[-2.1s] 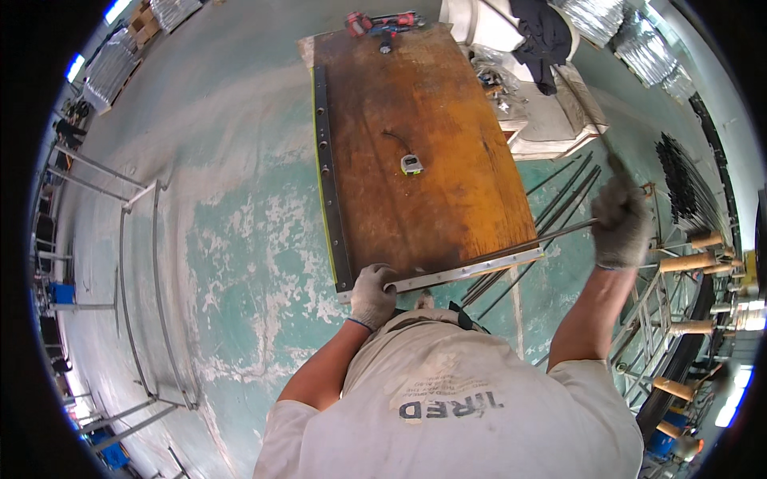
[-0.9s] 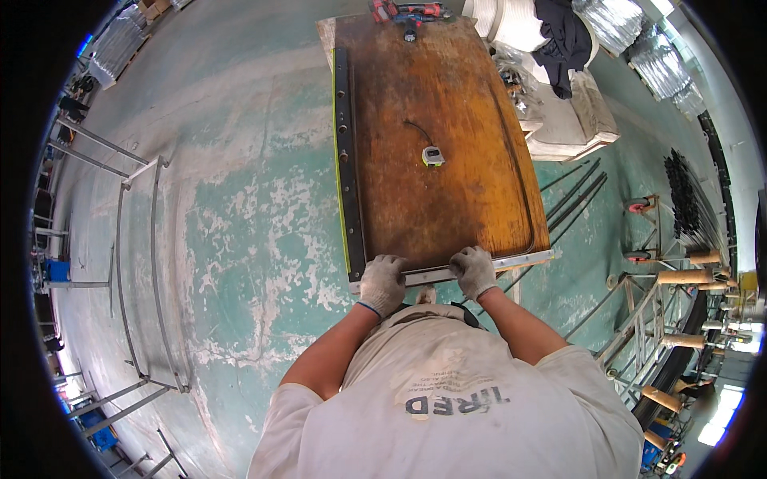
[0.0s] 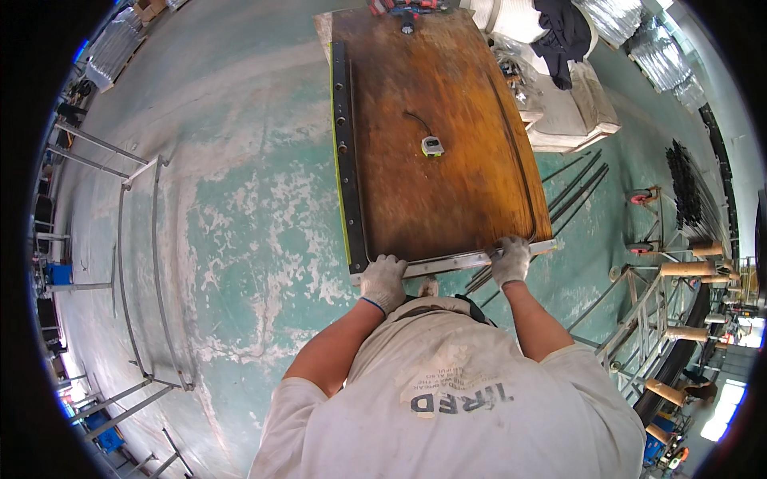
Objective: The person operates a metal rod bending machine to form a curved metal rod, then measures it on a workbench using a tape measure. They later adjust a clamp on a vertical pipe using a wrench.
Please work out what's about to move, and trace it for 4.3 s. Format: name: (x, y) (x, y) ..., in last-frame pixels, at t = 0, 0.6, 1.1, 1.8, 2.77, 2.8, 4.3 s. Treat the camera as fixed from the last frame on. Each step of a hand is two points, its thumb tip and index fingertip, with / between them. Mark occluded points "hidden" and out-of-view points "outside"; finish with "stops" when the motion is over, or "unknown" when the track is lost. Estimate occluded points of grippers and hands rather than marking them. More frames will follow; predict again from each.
right hand: (490, 249)/(499, 243) (515, 239)/(528, 232) (486, 266)/(494, 250) (484, 268)/(490, 249) (484, 266)/(486, 248) stops

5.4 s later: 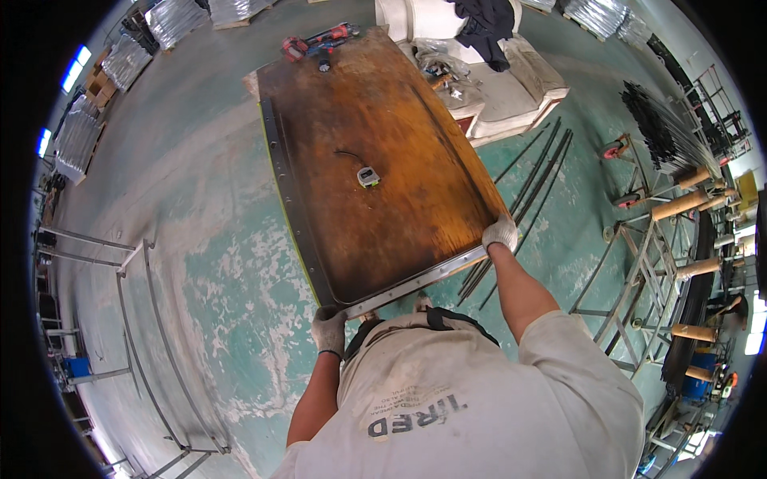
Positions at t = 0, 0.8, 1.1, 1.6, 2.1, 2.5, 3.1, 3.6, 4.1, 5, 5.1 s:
U-shaped bent metal rod: (419, 274) (434, 266) (437, 265) (438, 265) (427, 266) (417, 275) (427, 269) (429, 262) (434, 262) (609, 147) (609, 155)
left hand: (342, 311)/(337, 309) (343, 301)/(337, 302) (341, 301)/(338, 303) (341, 299)/(347, 302) (355, 302)/(352, 291) (361, 314)/(360, 305) (367, 309)/(356, 301) (346, 300)/(340, 293) (354, 287)/(346, 281) (342, 231)/(364, 236) (370, 220)/(387, 227)
right hand: (494, 224)/(498, 217) (508, 199)/(498, 201) (511, 198)/(500, 200) (513, 200)/(503, 204) (498, 211)/(498, 207) (453, 269)/(456, 257) (432, 289)/(434, 272) (415, 285)/(421, 273) (418, 277)/(416, 267) (626, 139)/(601, 137) (630, 146)/(616, 143)

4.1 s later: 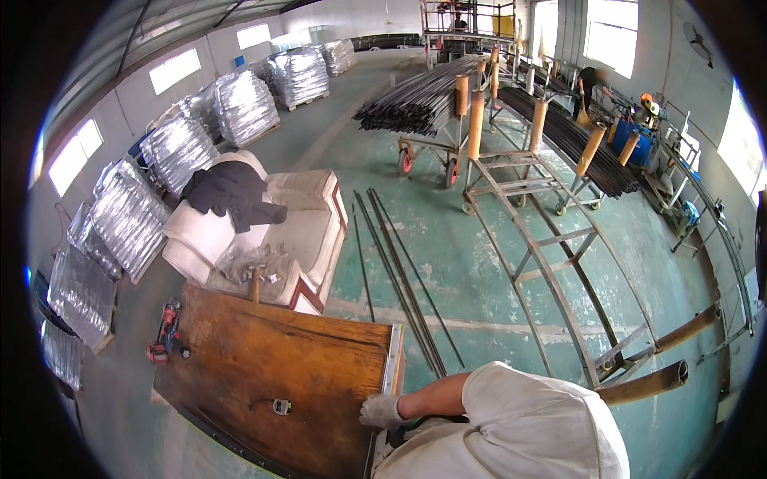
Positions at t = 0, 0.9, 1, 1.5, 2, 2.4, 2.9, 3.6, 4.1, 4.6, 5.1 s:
U-shaped bent metal rod: (379, 405) (322, 271) (327, 277) (338, 340) (328, 388) (332, 399) (329, 399) (326, 391) (344, 391) (362, 387) (375, 419)
left hand: (364, 466)/(357, 467) (299, 458)/(312, 448) (295, 445)/(307, 439) (271, 462)/(257, 447) outside outside outside outside/(247, 472) (298, 472)/(280, 464) (315, 469)/(303, 464) (332, 475)/(323, 467)
right hand: (381, 424)/(373, 420) (322, 250)/(311, 274) (331, 248)/(318, 267) (340, 303)/(322, 308) (322, 352)/(305, 359) (321, 374)/(310, 377) (320, 377)/(308, 378) (315, 370)/(307, 374) (334, 365)/(325, 371) (355, 351)/(355, 349) (377, 389)/(382, 389)

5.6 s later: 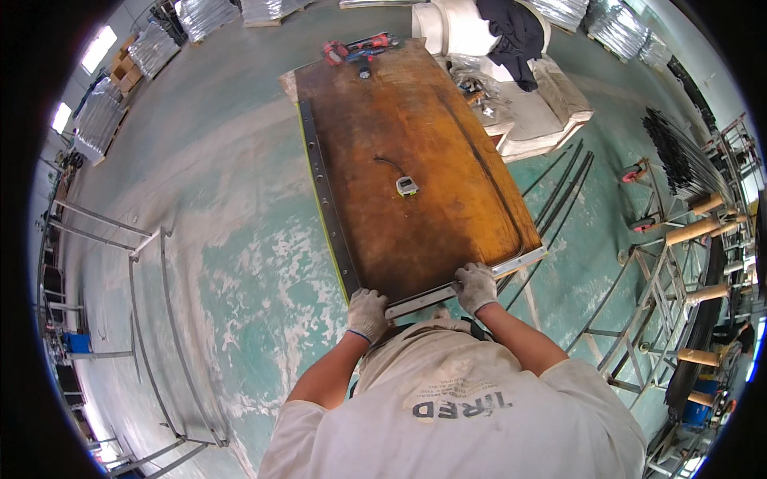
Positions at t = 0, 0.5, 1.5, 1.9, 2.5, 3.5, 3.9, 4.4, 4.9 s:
left hand: (385, 310)/(384, 306) (388, 318)/(383, 313) (406, 350)/(406, 336) (443, 441)/(442, 433) outside outside outside unknown
right hand: (454, 284)/(459, 281) (439, 305)/(450, 286) (412, 455)/(418, 454) outside outside outside outside outside unknown

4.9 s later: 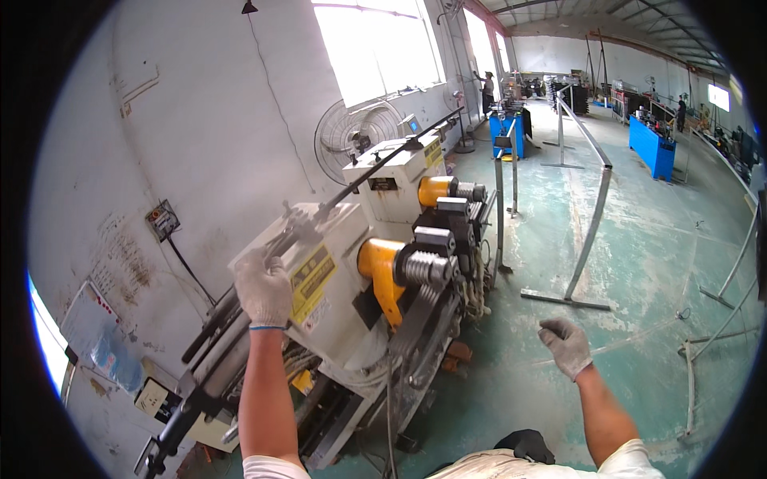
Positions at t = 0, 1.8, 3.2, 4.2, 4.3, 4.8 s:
L-shaped hex wrench: hidden hidden outside (171, 475) (168, 464) (170, 459)
left hand: (275, 262)/(266, 252) (314, 285)/(313, 289) outside (163, 472)/(172, 470) (159, 466)/(171, 463) (165, 460)/(171, 461)
right hand: (543, 334)/(542, 326) (420, 164)/(406, 149) outside (181, 469)/(183, 467) (179, 466)/(185, 467) (176, 475)/(181, 471)

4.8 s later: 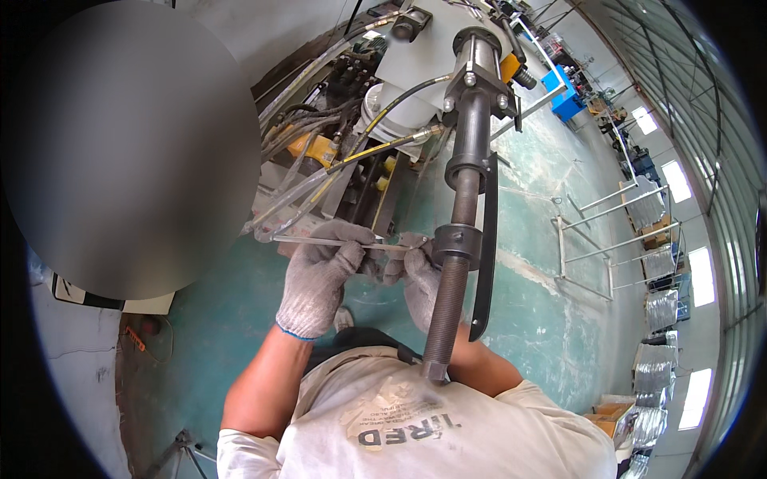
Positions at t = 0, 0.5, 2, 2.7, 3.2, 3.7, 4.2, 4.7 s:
L-shaped hex wrench: (342, 243) (354, 234) (379, 193) (377, 195) (371, 193) (365, 209) (382, 190) (383, 190)
left hand: (360, 244)/(368, 237) (376, 238)/(378, 234) (394, 198)/(398, 202) (393, 200)/(398, 206) (343, 121)/(360, 134) (318, 133)/(333, 156) (377, 93)/(386, 104) (366, 104)/(378, 110)
right hand: (412, 254)/(402, 241) (418, 251)/(415, 239) (423, 256)/(422, 239) (457, 261)/(431, 238) (508, 229)/(442, 232) (500, 225)/(439, 228) (497, 229)/(443, 230) (505, 243)/(439, 238)

